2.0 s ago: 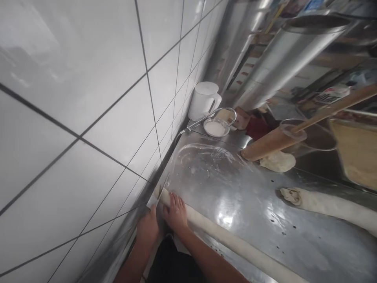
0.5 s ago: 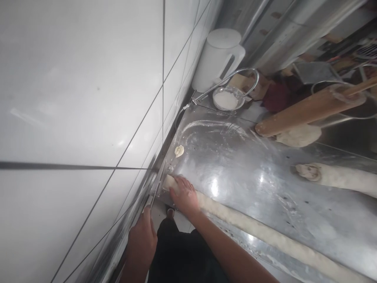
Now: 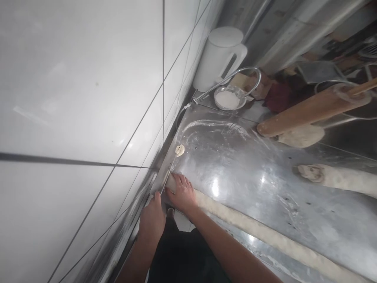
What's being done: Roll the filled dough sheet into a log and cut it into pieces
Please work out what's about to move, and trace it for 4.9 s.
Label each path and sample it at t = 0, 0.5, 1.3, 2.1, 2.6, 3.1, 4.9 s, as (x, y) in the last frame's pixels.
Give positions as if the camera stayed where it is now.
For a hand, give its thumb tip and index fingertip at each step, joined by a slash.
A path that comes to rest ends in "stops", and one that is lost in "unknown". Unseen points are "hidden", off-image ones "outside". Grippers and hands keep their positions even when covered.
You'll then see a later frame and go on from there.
steel kitchen knife: (166, 181) (164, 184) (151, 188) (158, 190) (162, 191) (181, 185) (196, 201)
small dough end slice: hidden (162, 176) (162, 176) (182, 148) stops
left hand: (167, 208)/(160, 196) (156, 215)/(159, 208) (146, 221)/(145, 215) unknown
right hand: (169, 186)/(171, 173) (173, 187)/(174, 177) (164, 177)/(160, 171) (184, 150)/(181, 147) (181, 190)/(180, 180) (181, 190)/(182, 182) (199, 204)/(199, 192)

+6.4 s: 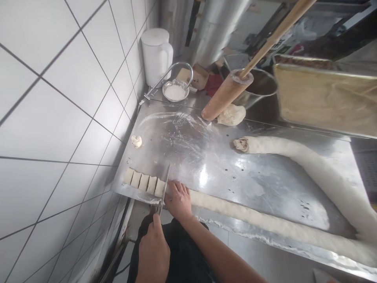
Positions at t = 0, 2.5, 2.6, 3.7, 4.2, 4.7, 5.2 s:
steel kitchen knife: (164, 189) (196, 190) (201, 194) (215, 207) (228, 206) (228, 204) (242, 221)
left hand: (152, 231)/(157, 214) (194, 230)/(193, 214) (200, 239)/(197, 220) (220, 261)/(215, 236) (233, 255)/(227, 234) (237, 250)/(229, 231) (253, 276)/(244, 253)
right hand: (167, 192)/(167, 182) (203, 210)/(202, 194) (209, 211)/(208, 196) (221, 216)/(218, 202) (234, 222)/(232, 208) (237, 225)/(234, 209) (246, 226)/(242, 213)

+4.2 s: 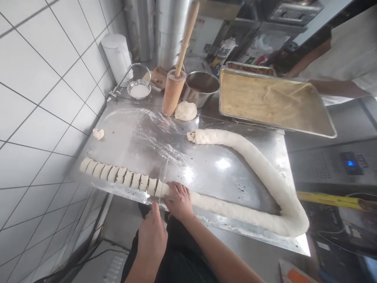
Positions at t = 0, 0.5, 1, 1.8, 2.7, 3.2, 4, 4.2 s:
steel kitchen knife: (162, 181) (166, 181) (175, 194) (185, 193) (195, 192) (203, 204) (216, 211) hidden
left hand: (155, 218)/(157, 203) (164, 216)/(163, 202) (169, 234)/(172, 220) (181, 232)/(181, 218) (195, 228)/(192, 215) (208, 253)/(204, 232) (222, 260)/(217, 241) unknown
right hand: (169, 195)/(169, 184) (171, 198)/(171, 185) (178, 199)/(178, 188) (189, 204)/(188, 192) (200, 210)/(199, 196) (208, 209)/(207, 199) (219, 215)/(217, 202) (220, 217)/(216, 204)

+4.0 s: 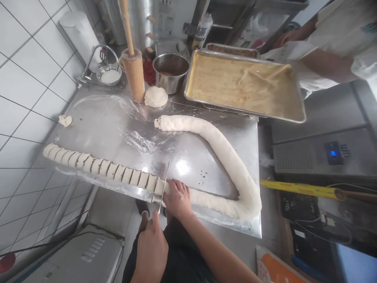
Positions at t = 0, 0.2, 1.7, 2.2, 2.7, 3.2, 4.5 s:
steel kitchen knife: (163, 188) hidden (183, 191) (191, 194) (196, 197) (199, 200) (226, 208)
right hand: (167, 192)/(167, 181) (168, 194)/(167, 182) (186, 200)/(185, 189) (196, 204)/(196, 192) (204, 208)/(204, 194) (207, 210)/(205, 197) (230, 218)/(227, 204)

